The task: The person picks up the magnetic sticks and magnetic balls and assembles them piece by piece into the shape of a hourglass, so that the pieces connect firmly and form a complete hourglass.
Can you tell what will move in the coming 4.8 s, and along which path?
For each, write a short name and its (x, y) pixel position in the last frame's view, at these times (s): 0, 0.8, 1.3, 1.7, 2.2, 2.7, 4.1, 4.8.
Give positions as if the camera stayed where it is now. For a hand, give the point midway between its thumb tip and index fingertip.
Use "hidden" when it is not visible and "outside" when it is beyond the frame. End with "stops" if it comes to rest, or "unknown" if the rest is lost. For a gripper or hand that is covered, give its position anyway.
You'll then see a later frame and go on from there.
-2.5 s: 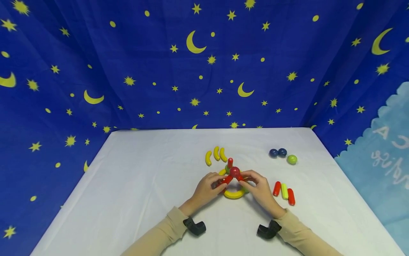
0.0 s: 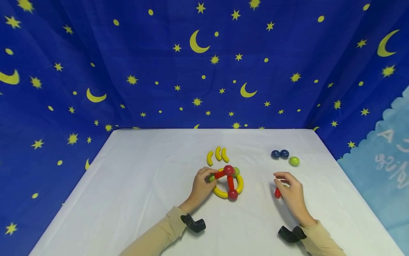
red magnetic stick: hidden (293, 201) (279, 178) (235, 157) (228, 160) stops
lime green magnetic stick: (286, 193) (286, 193) (286, 193) (286, 193) (286, 193) hidden (263, 166) (237, 160)
right hand: (273, 177) (291, 194) (276, 172) (235, 153) (225, 156) (252, 164) (261, 165) (235, 159)

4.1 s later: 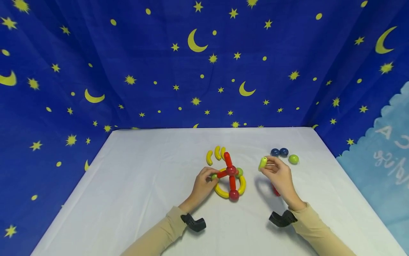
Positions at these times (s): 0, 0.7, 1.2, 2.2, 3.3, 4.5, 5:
lime green magnetic stick: (263, 164) (236, 159) stops
lime green magnetic ball: (293, 159) (293, 159) (293, 159) (293, 158) (235, 142) (221, 149) (221, 151)
left hand: (219, 176) (218, 176) (218, 175) (218, 176) (219, 176) (218, 149) (218, 150)
right hand: (261, 164) (234, 158) (252, 146) (293, 157) (233, 142) (228, 145) (279, 142)

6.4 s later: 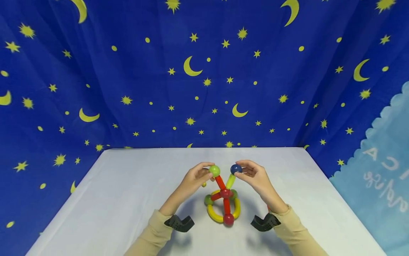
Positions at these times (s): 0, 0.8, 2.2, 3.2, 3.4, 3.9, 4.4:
curved yellow magnetic stick: hidden hidden hidden hidden (226, 172) (236, 152) (226, 157)
right hand: (235, 168) (233, 167) (238, 162) (217, 176) (225, 176) (235, 148) (225, 153)

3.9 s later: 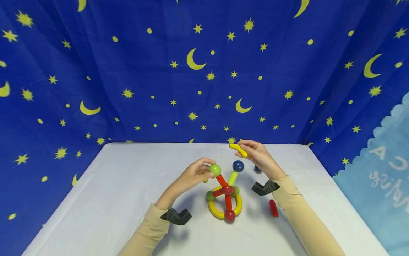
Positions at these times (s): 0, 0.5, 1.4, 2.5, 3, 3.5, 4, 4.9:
red magnetic stick: (273, 208) (273, 208) (273, 208) (273, 208) (273, 208) (273, 208) (259, 191) (233, 183)
curved yellow magnetic stick: (239, 149) (229, 154) (227, 161) (219, 162) stops
right hand: (238, 145) (228, 150) (223, 156) (220, 146) (231, 148) (268, 189) (256, 187) (232, 181)

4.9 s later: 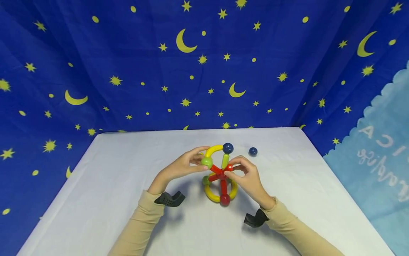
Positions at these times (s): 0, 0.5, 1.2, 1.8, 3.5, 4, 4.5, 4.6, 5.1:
dark blue magnetic ball: (253, 151) (253, 151) (250, 145) (231, 164) (233, 168) stops
curved yellow magnetic stick: hidden hidden hidden hidden hidden hidden (239, 159) (240, 159) (246, 152)
right hand: (227, 167) (247, 145) (247, 143) (227, 162) (213, 161) (213, 156) (233, 157) (236, 158) (241, 151)

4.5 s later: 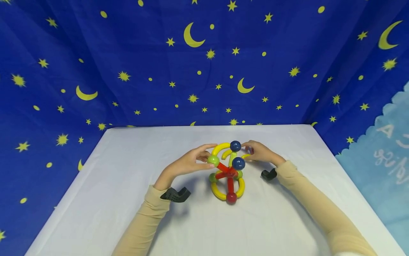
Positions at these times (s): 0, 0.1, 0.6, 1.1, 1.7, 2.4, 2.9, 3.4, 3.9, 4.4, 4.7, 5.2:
curved yellow magnetic stick: (247, 156) (247, 157) (254, 150) (248, 148) (247, 156) stops
curved yellow magnetic stick: (226, 154) (226, 154) (226, 154) (226, 154) (226, 154) (226, 154) (240, 161) (253, 168) (264, 177) (234, 196) (226, 184) (228, 186)
right hand: (240, 154) (244, 156) (249, 149) (242, 143) (242, 149) (232, 147) unknown

